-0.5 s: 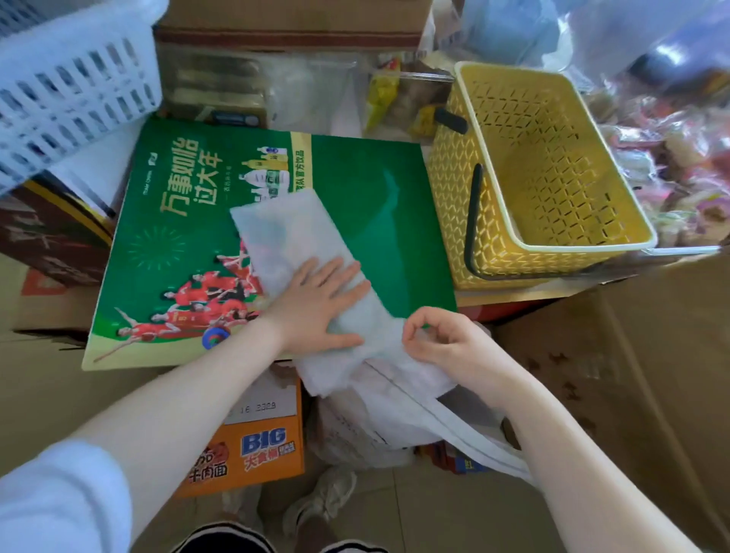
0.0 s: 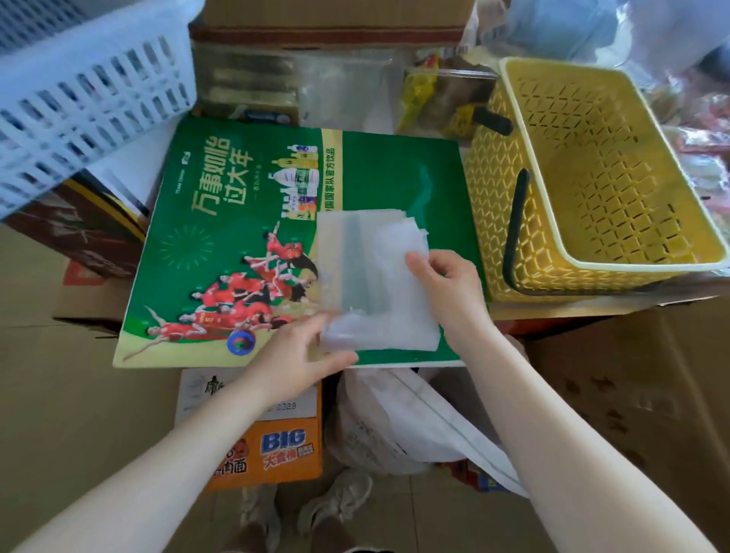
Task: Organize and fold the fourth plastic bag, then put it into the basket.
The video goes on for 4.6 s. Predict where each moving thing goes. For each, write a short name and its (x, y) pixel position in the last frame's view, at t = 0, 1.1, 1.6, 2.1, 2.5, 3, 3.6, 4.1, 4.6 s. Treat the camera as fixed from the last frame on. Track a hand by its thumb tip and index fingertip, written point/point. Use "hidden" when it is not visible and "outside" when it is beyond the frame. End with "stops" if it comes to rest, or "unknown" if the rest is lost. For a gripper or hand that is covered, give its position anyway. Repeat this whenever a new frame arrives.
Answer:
translucent white plastic bag: (376, 280) (360, 272) (368, 279) (367, 273) (367, 271) (349, 291) (329, 305) (336, 296) (328, 295)
left hand: (364, 355)/(357, 323) (377, 318)/(341, 260) (374, 325)/(336, 258) (364, 337)/(349, 268) (337, 353)/(341, 301) (315, 318)/(313, 328) (289, 302)/(280, 315) (301, 285)/(282, 270) (314, 314)/(309, 271)
right hand: (407, 253)/(424, 286) (369, 265)/(379, 229) (375, 238)/(392, 203) (385, 346)/(389, 272) (411, 330)/(388, 283) (397, 369)/(393, 326) (376, 291)/(390, 316) (391, 277)/(392, 299) (342, 281)/(358, 253)

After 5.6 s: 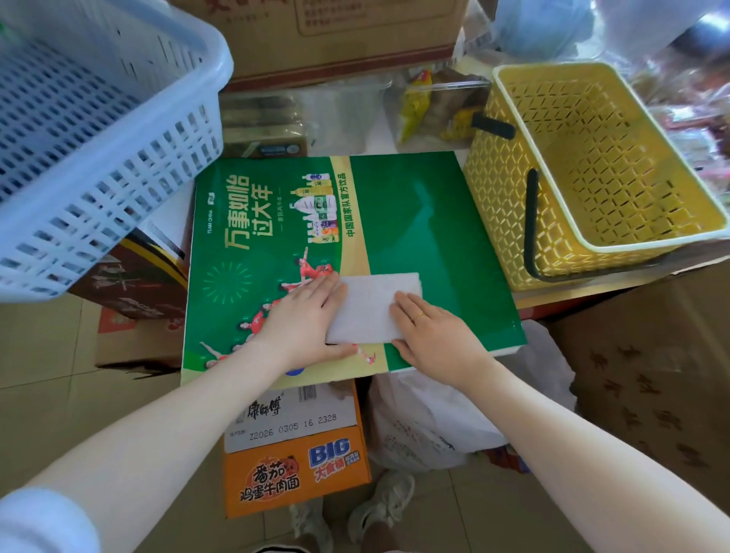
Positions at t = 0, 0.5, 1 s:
translucent white plastic bag: (373, 308) (403, 311) (651, 138)
left hand: (360, 344)/(349, 277) (379, 305)/(379, 304) (522, 200)/(505, 189)
right hand: (397, 343)/(405, 319) (409, 329)/(421, 316) (680, 143)/(676, 143)

